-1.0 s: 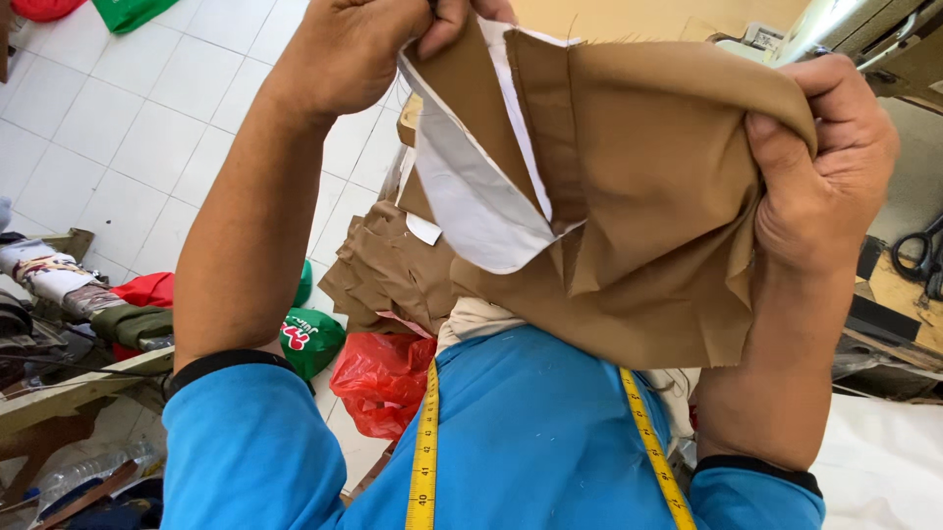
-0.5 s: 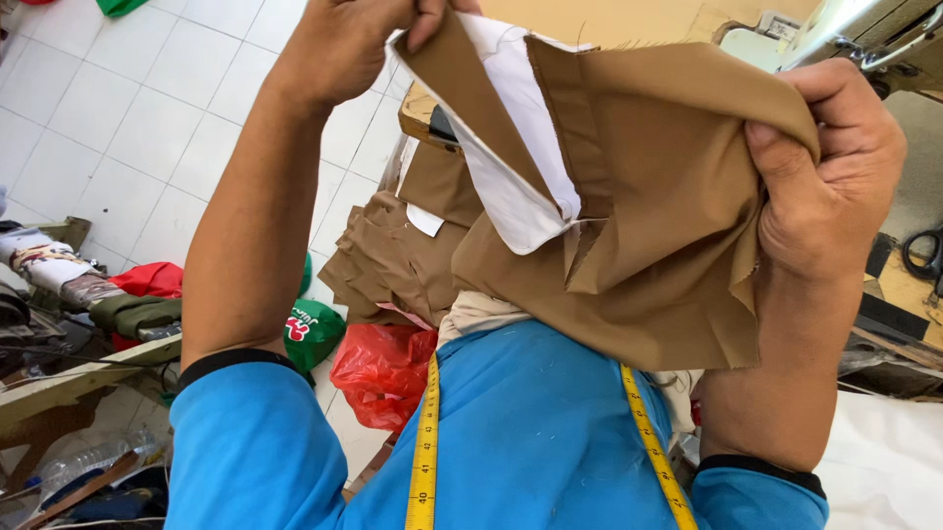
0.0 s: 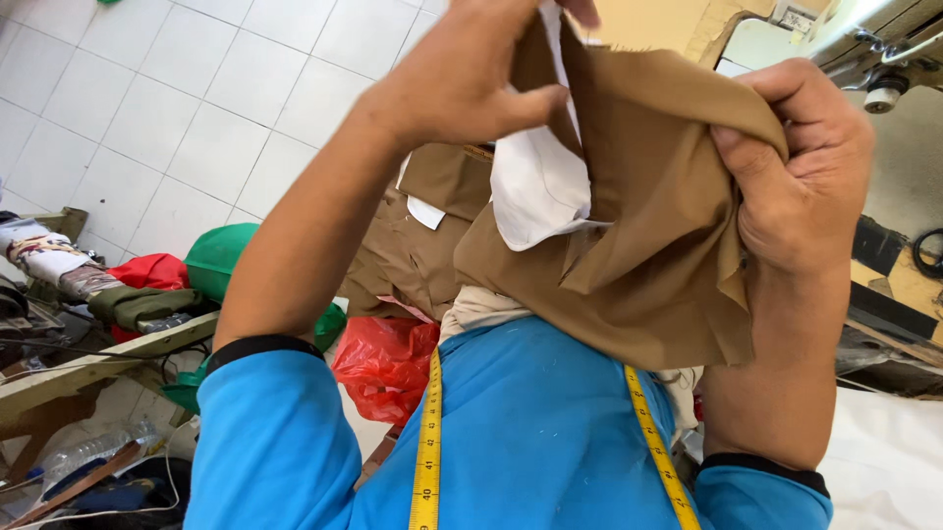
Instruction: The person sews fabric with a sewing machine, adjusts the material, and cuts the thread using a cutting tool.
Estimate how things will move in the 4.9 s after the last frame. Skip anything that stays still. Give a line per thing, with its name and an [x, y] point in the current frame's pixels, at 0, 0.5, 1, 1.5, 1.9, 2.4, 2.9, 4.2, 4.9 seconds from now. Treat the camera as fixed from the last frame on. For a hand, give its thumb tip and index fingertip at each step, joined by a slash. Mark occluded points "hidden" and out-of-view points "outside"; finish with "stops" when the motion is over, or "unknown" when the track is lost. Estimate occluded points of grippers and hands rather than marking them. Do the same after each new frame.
brown fabric piece with white pocket lining: [619, 199] [594, 185] [550, 173] [475, 152] [447, 142] [412, 134] [439, 138] [472, 208] [471, 187]
right hand: [723, 114]/[728, 102] [725, 171]/[759, 102] unknown

